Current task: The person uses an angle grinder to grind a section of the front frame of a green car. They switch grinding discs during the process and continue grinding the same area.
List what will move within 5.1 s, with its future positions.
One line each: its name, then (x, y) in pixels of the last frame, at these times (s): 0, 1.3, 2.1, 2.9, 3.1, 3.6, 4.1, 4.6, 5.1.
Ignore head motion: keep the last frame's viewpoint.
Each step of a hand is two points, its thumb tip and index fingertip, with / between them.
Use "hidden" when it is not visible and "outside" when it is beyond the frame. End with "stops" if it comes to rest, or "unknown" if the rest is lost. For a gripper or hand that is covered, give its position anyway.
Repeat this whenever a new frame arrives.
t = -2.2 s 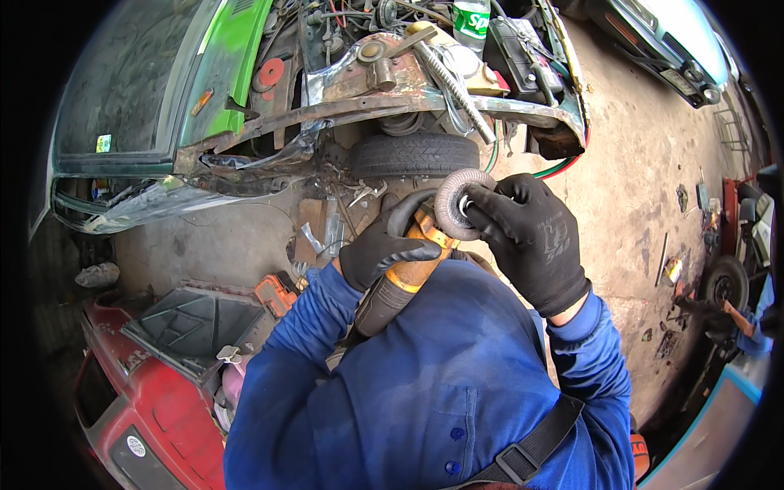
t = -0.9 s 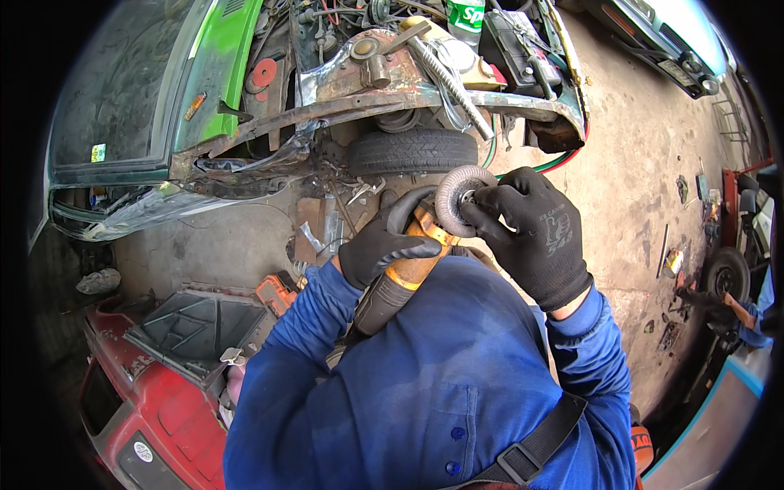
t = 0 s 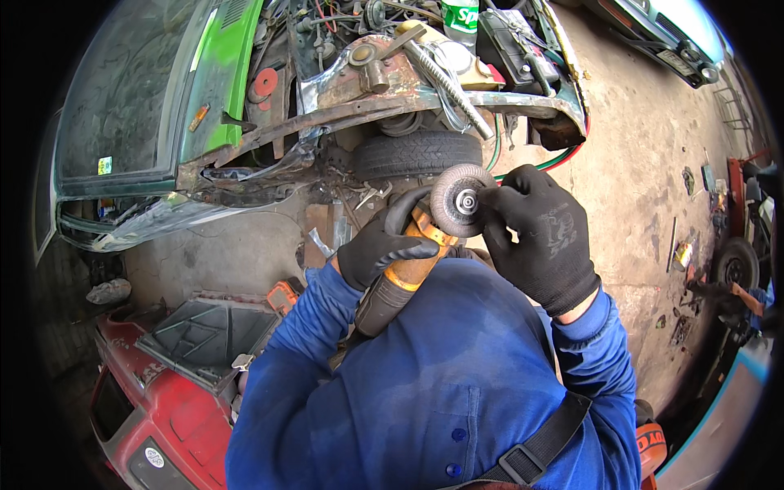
orange and black angle grinder: (410, 267) (416, 260) (387, 233) (316, 263) (334, 297) (349, 307) (334, 275) (342, 271) (341, 276)
plastic Sprite bottle with yellow cap: (461, 17) (461, 17) (461, 17) (465, 11) (477, 13) (473, 7) outside (436, 10) outside
left hand: (437, 250)/(442, 188) (444, 249)/(448, 186) (421, 208)/(421, 148) (330, 247)/(324, 227) (339, 283)/(336, 279) (353, 303)/(351, 303) (343, 269)/(341, 270) (349, 267)/(346, 269) (348, 276)/(346, 275)
right hand: (488, 217)/(486, 199) (465, 241)/(468, 160) (400, 157)/(402, 101) (458, 14)/outside (463, 11)/outside (462, 12)/(490, 7) unknown

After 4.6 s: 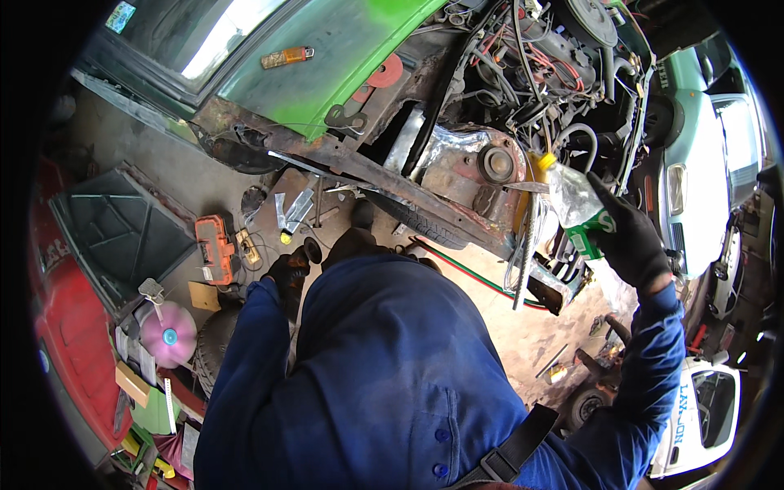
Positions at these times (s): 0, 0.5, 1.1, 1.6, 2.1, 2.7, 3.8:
plastic Sprite bottle with yellow cap: (586, 220) (582, 158) (561, 150) (549, 145) (581, 164) (572, 169) (573, 190)
right hand: (600, 235)/(594, 178) (613, 163)/(576, 138) (585, 149)/(547, 127) (560, 146)/(525, 117) (593, 164)/(564, 140) (576, 169)/(544, 133) (570, 200)/(589, 206)

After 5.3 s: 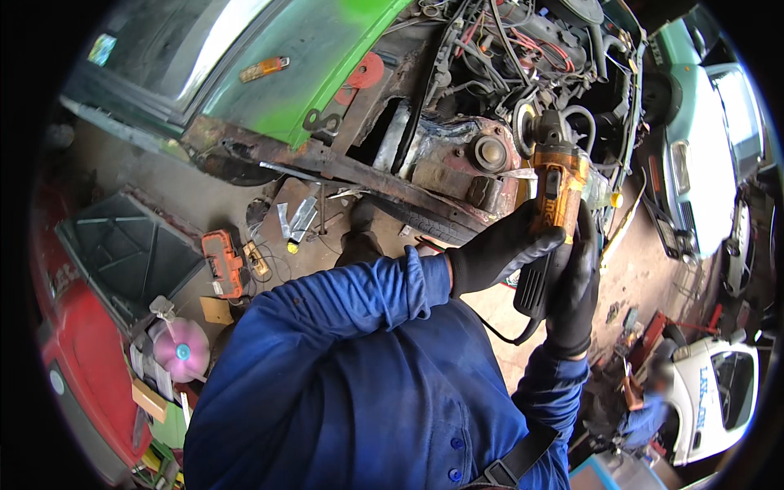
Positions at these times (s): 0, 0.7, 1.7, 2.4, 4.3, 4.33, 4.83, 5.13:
orange and black angle grinder: (552, 208) (548, 218) (520, 146) (513, 138) (487, 141) (484, 140) (497, 142) (474, 127)
left hand: (564, 238)/(563, 206) (531, 286)/(545, 224) (514, 227)/(520, 188) (510, 219)/(517, 181) (495, 229)/(510, 200) (493, 230)/(509, 203) (498, 219)/(511, 191) (497, 220)/(509, 193)
right hand: (558, 247)/(577, 208) (527, 250)/(547, 194) (515, 184)/(535, 121) (515, 173)/(528, 113) (505, 176)/(503, 115) (502, 179)/(498, 117) (512, 182)/(508, 118) (491, 166)/(492, 109)

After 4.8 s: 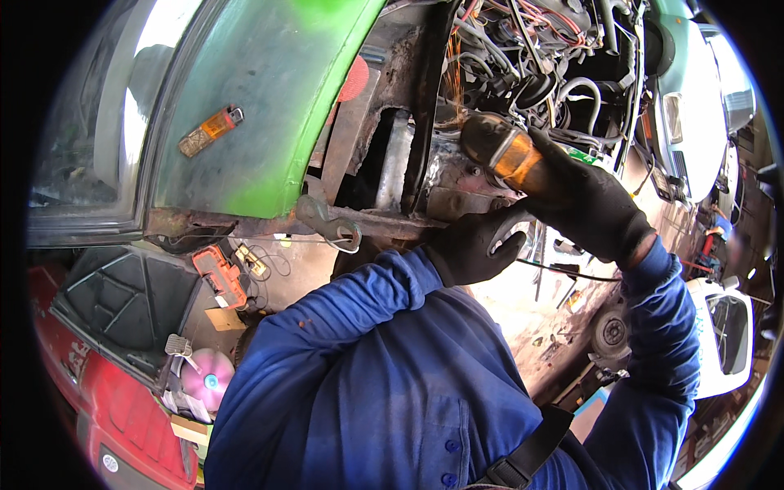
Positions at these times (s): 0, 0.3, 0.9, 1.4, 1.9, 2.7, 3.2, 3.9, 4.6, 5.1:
orange and black angle grinder: (519, 162) (492, 144) (488, 146) (479, 148) (508, 115) (473, 117) (478, 113) (492, 124) (487, 117) (481, 109)
left hand: (519, 243)/(531, 209) (517, 242)/(529, 211) (506, 248)/(528, 231) (499, 251)/(523, 238) (502, 256)/(529, 231) (499, 258)/(526, 234) (492, 258)/(514, 235) (501, 255)/(524, 231) (503, 257)/(530, 229) (504, 262)/(529, 233)
right hand: (535, 207)/(532, 132) (514, 193)/(512, 119) (499, 186)/(497, 119) (495, 187)/(490, 127) (488, 156)/(470, 113) (486, 146)/(474, 131) (488, 132)/(484, 132) (487, 155)/(474, 134) (496, 140)/(491, 134) (496, 135)/(483, 121)

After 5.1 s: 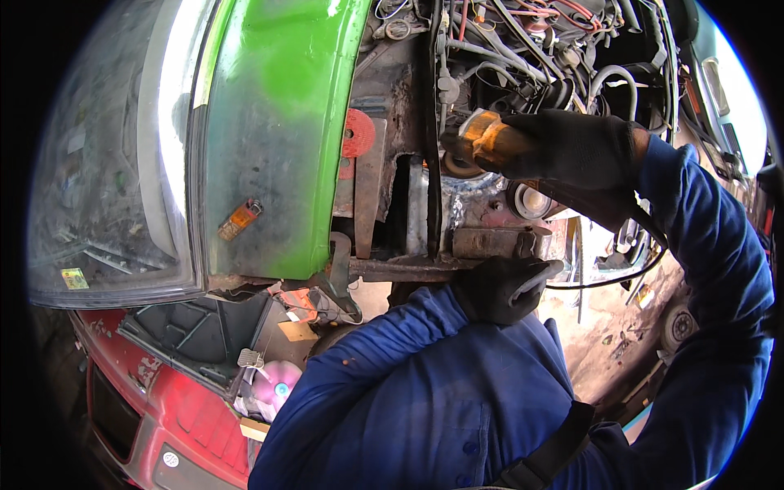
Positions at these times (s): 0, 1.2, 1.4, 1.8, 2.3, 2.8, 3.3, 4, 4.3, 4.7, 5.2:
orange and black angle grinder: (492, 141) (528, 203) (512, 213) (538, 198) (535, 155) (510, 161) (507, 155) (522, 164) (523, 173) (525, 180) (545, 166)
left hand: (535, 292)/(560, 263) (552, 299)/(567, 264) (556, 303)/(570, 265) (560, 298)/(568, 258) (556, 289)/(565, 245) (558, 289)/(557, 245) (558, 290)/(556, 247) (558, 295)/(554, 265) (562, 297)/(557, 272) (562, 305)/(560, 280) (562, 311)/(557, 287)
right hand: (510, 169)/(498, 152) (557, 253)/(539, 167) (544, 261)/(527, 178) (565, 231)/(544, 163) (572, 188)/(538, 124) (548, 177)/(499, 131) (548, 169)/(494, 128) (566, 173)/(510, 131) (565, 195)/(516, 146) (565, 218)/(525, 155) (582, 195)/(542, 135)

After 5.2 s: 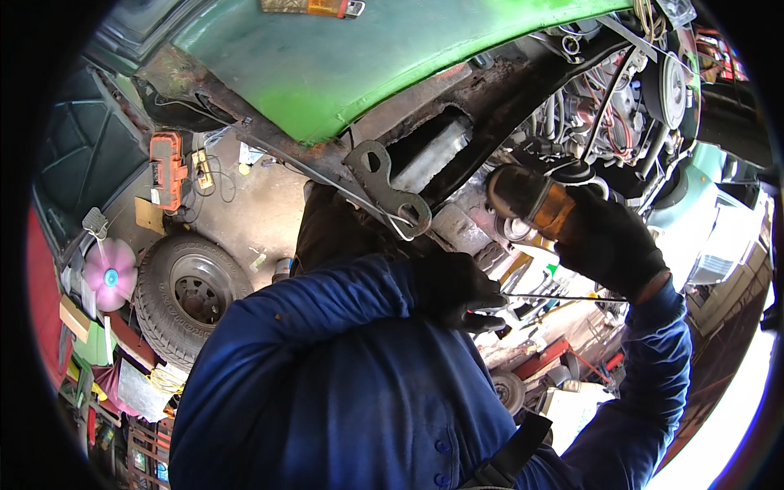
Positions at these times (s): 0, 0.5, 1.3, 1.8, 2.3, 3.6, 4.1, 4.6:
orange and black angle grinder: (551, 208) (566, 209) (549, 167) (552, 169) (545, 169) (539, 168) (542, 174) (543, 176)
left hand: (492, 328)/(496, 305) (491, 329)/(494, 308) (486, 330)/(494, 308) (483, 328)/(497, 307) (487, 326)/(489, 305) (479, 321)/(508, 297) stops
right hand: (562, 246)/(568, 188) (577, 251)/(586, 189) (571, 205)/(571, 149) (561, 209)/(569, 158) (551, 205)/(563, 150) (544, 206)/(557, 152) (545, 214)/(556, 168) (549, 215)/(567, 161)

